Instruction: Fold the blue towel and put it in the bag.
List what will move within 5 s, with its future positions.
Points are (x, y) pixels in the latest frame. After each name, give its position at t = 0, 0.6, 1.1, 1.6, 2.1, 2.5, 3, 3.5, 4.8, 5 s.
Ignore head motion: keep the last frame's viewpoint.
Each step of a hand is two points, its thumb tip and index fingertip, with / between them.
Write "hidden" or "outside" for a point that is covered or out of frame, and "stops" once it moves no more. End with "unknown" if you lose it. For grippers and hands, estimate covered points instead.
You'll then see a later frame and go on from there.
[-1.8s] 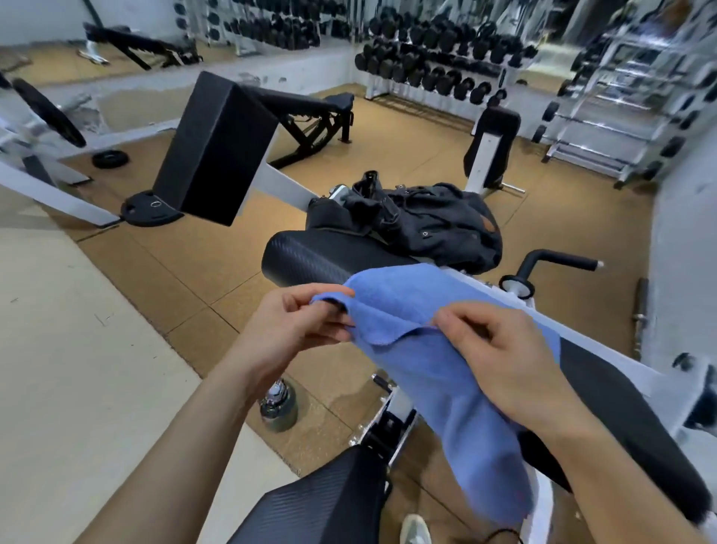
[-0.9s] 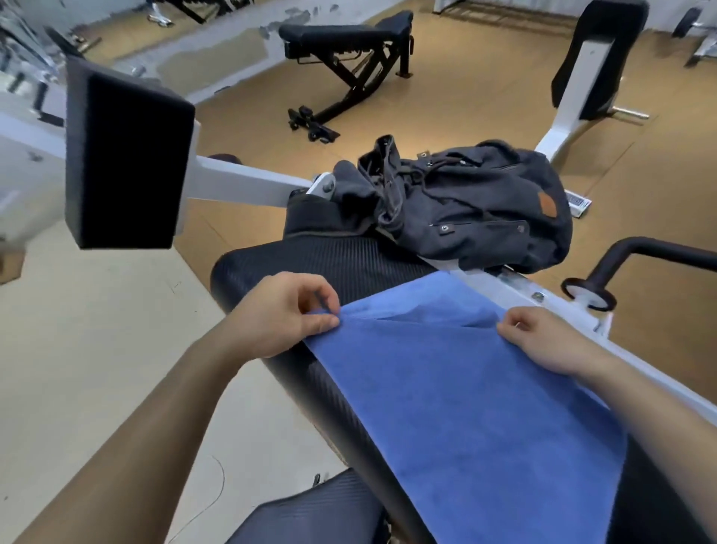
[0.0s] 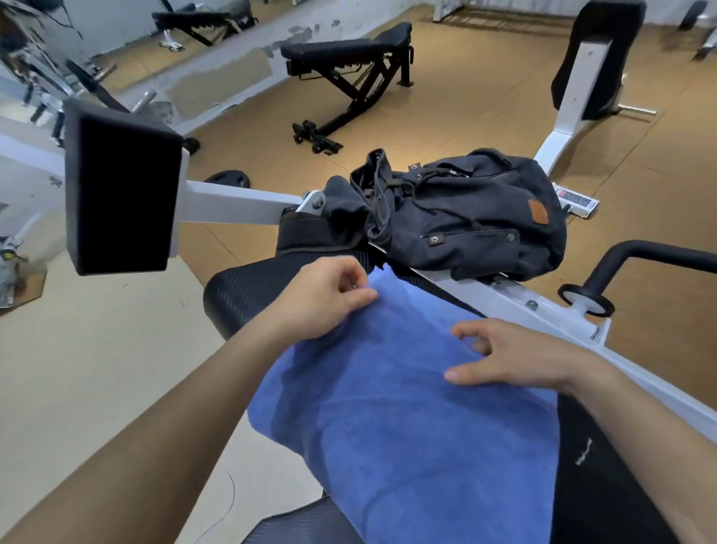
blue towel: (414, 415) (440, 373) (423, 384) (414, 382) (416, 364) (424, 344) (278, 216) (312, 330) (349, 410) (352, 418)
left hand: (377, 291)/(362, 298) (376, 277)/(362, 285) (365, 281)/(361, 286) (358, 278)/(353, 283) (328, 331)/(313, 331) (301, 339)/(299, 357) (85, 235)/(93, 272) outside (225, 365)/(208, 356) (219, 359)/(221, 352)
right hand: (443, 374)/(439, 360) (502, 343)/(522, 341) (393, 279)/(400, 289) (381, 270)/(384, 273) (380, 275)/(382, 277) (405, 203)/(393, 202) outside/(415, 12) outside (313, 320)/(322, 289) (217, 440)/(254, 401)

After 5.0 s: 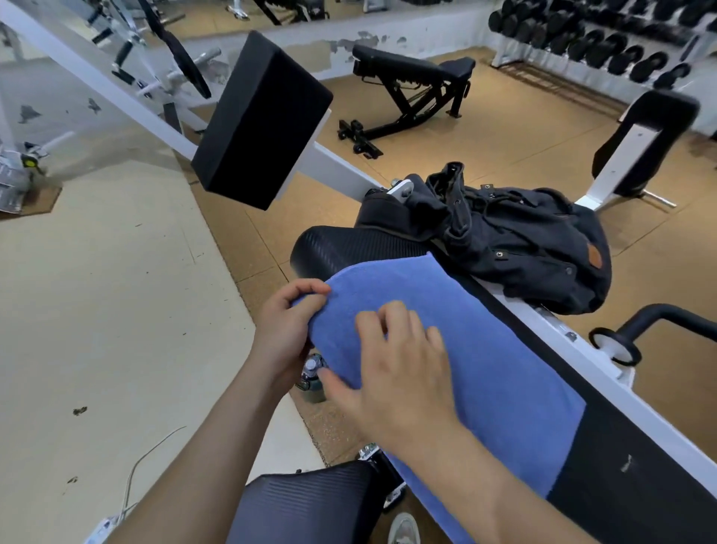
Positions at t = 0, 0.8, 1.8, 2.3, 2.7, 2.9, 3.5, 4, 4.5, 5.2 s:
blue towel: (454, 376) (422, 334) (475, 335) (474, 349) (473, 352) (481, 352) (486, 255) (413, 334) (385, 353) (386, 343)
left hand: (325, 299)/(333, 292) (312, 325)/(341, 273) (435, 247)/(417, 252) (439, 254)/(414, 255) (429, 252)/(417, 253) (431, 267)/(408, 258) (378, 265)/(402, 250) (350, 345)/(360, 337) (342, 393)/(324, 329) (305, 364)/(295, 320)
right hand: (330, 364)/(368, 339) (495, 405)/(497, 397) (571, 378)/(560, 384) (572, 381)/(571, 372) (565, 377)/(561, 369) (563, 392)/(560, 388) (599, 325)/(607, 312) (454, 380)/(453, 342) (403, 364)/(383, 327) (464, 315)/(492, 303)

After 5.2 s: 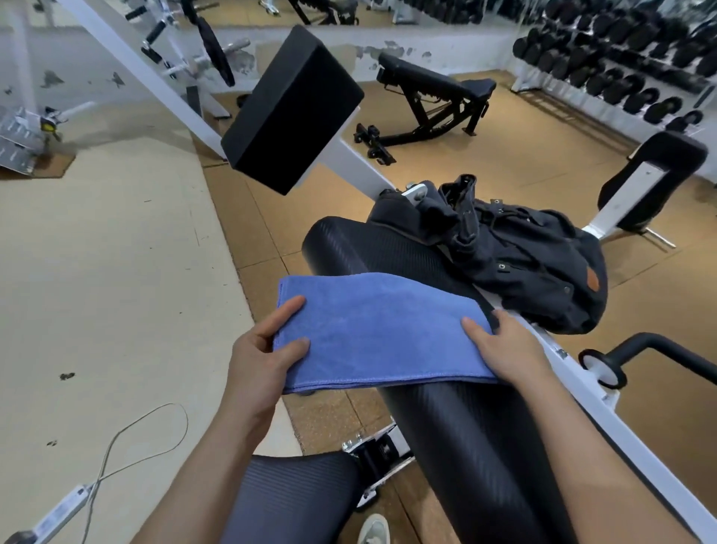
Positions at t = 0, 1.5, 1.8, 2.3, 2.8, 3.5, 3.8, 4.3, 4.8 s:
blue towel: (387, 333) (446, 333) (446, 366) (439, 355) (436, 360) (474, 244) (430, 328) (434, 330) (436, 321)
left hand: (310, 341)/(305, 298) (439, 292)/(430, 292) (430, 341)/(416, 338) (422, 293)/(406, 297) (429, 317)/(441, 283) (397, 264)/(455, 242) (382, 343)/(408, 330) (403, 331)/(399, 326) (418, 282)/(403, 258)
right hand: (463, 317)/(490, 309) (469, 322)/(463, 323) (463, 332)/(464, 338) (461, 321)/(466, 327) (468, 335)/(465, 329) (500, 307)/(513, 283) (466, 383)/(457, 368) (468, 351)/(488, 351) (463, 319)/(476, 312)

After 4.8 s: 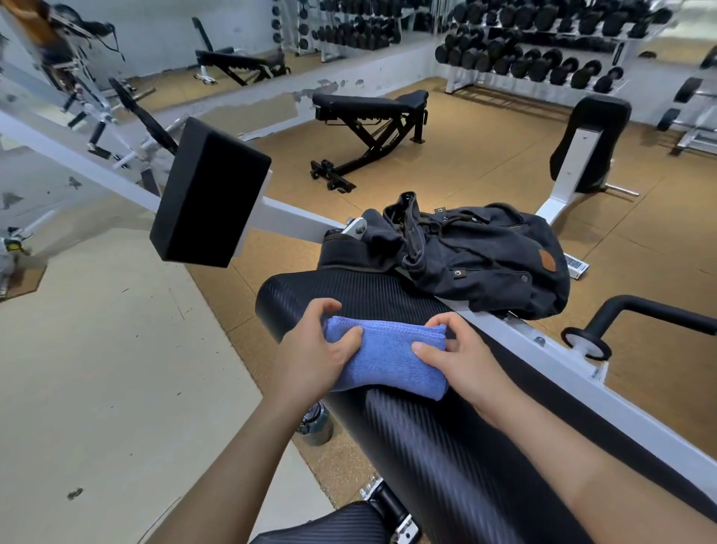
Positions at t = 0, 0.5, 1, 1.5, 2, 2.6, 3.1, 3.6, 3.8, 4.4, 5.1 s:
blue towel: (387, 357) (384, 369) (385, 377) (355, 401) (351, 315) (382, 273) (397, 310) (397, 307) (413, 292) (459, 234) (460, 256)
dark gray canvas backpack: (459, 256) (459, 256) (459, 256) (459, 256) (459, 256) (465, 245) (454, 278) (450, 276) (451, 287) (448, 292) (440, 294)
left hand: (358, 324)/(340, 304) (360, 344)/(348, 305) (352, 411)/(370, 351) (304, 354)/(336, 370) (337, 290)/(341, 282) (377, 272)/(386, 272) (399, 305)/(421, 307) (407, 294)/(414, 300) (419, 288)/(421, 288) (451, 240)/(449, 235) (450, 254)/(447, 243)
right hand: (413, 347)/(424, 336) (412, 343)/(417, 325) (405, 404)/(397, 344) (421, 363)/(410, 376) (428, 268)/(440, 287) (477, 228)/(480, 234) (455, 278)/(478, 234) (535, 244)/(525, 216) (503, 263)/(508, 268) (503, 252)/(502, 239) (452, 246)/(454, 247)

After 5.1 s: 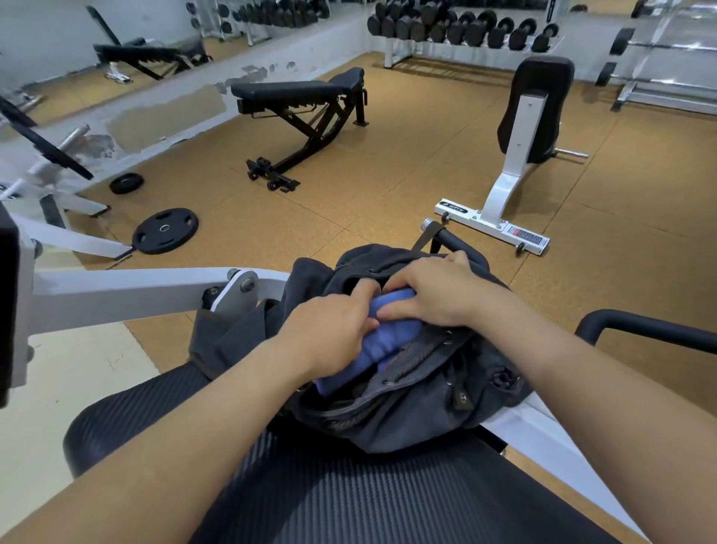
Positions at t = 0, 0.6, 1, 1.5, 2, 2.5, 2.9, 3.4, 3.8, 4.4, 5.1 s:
blue towel: (375, 339) (341, 310) (379, 289) (407, 306) (408, 310) (392, 306) (386, 306) (416, 243) (386, 323) (378, 322) (366, 330)
dark gray canvas backpack: (375, 353) (384, 344) (389, 321) (387, 328) (388, 328) (387, 325) (387, 324) (382, 259) (360, 309) (369, 314) (378, 333)
left hand: (371, 314)/(367, 296) (361, 310)/(370, 284) (400, 314)/(416, 299) (391, 319)/(408, 276) (389, 305)/(401, 284) (405, 350)/(399, 290) (355, 258)/(362, 242) (311, 130)/(321, 128) (315, 210)/(314, 225) (328, 190)/(324, 215) (300, 267)/(307, 248)
right hand: (371, 306)/(379, 300) (424, 300)/(439, 258) (445, 245)/(452, 254) (456, 264)/(465, 262) (453, 256)/(480, 249) (430, 416)/(427, 375) (410, 362)/(439, 376) (478, 255)/(482, 216) (455, 306)/(440, 277) (450, 327)/(439, 310) (437, 325)/(434, 313)

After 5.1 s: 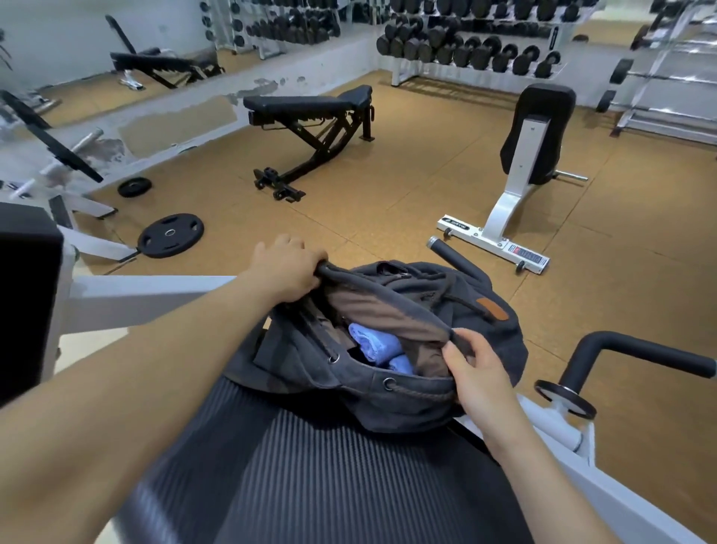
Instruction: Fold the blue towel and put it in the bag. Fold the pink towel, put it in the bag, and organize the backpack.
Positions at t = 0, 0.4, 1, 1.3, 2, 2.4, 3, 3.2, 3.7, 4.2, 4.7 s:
dark gray canvas backpack: (387, 345) (378, 341) (307, 367) stops
left hand: (313, 279)/(320, 261) (320, 399)/(337, 387) outside outside unknown
right hand: (444, 340)/(441, 328) (402, 421)/(408, 360) outside unknown

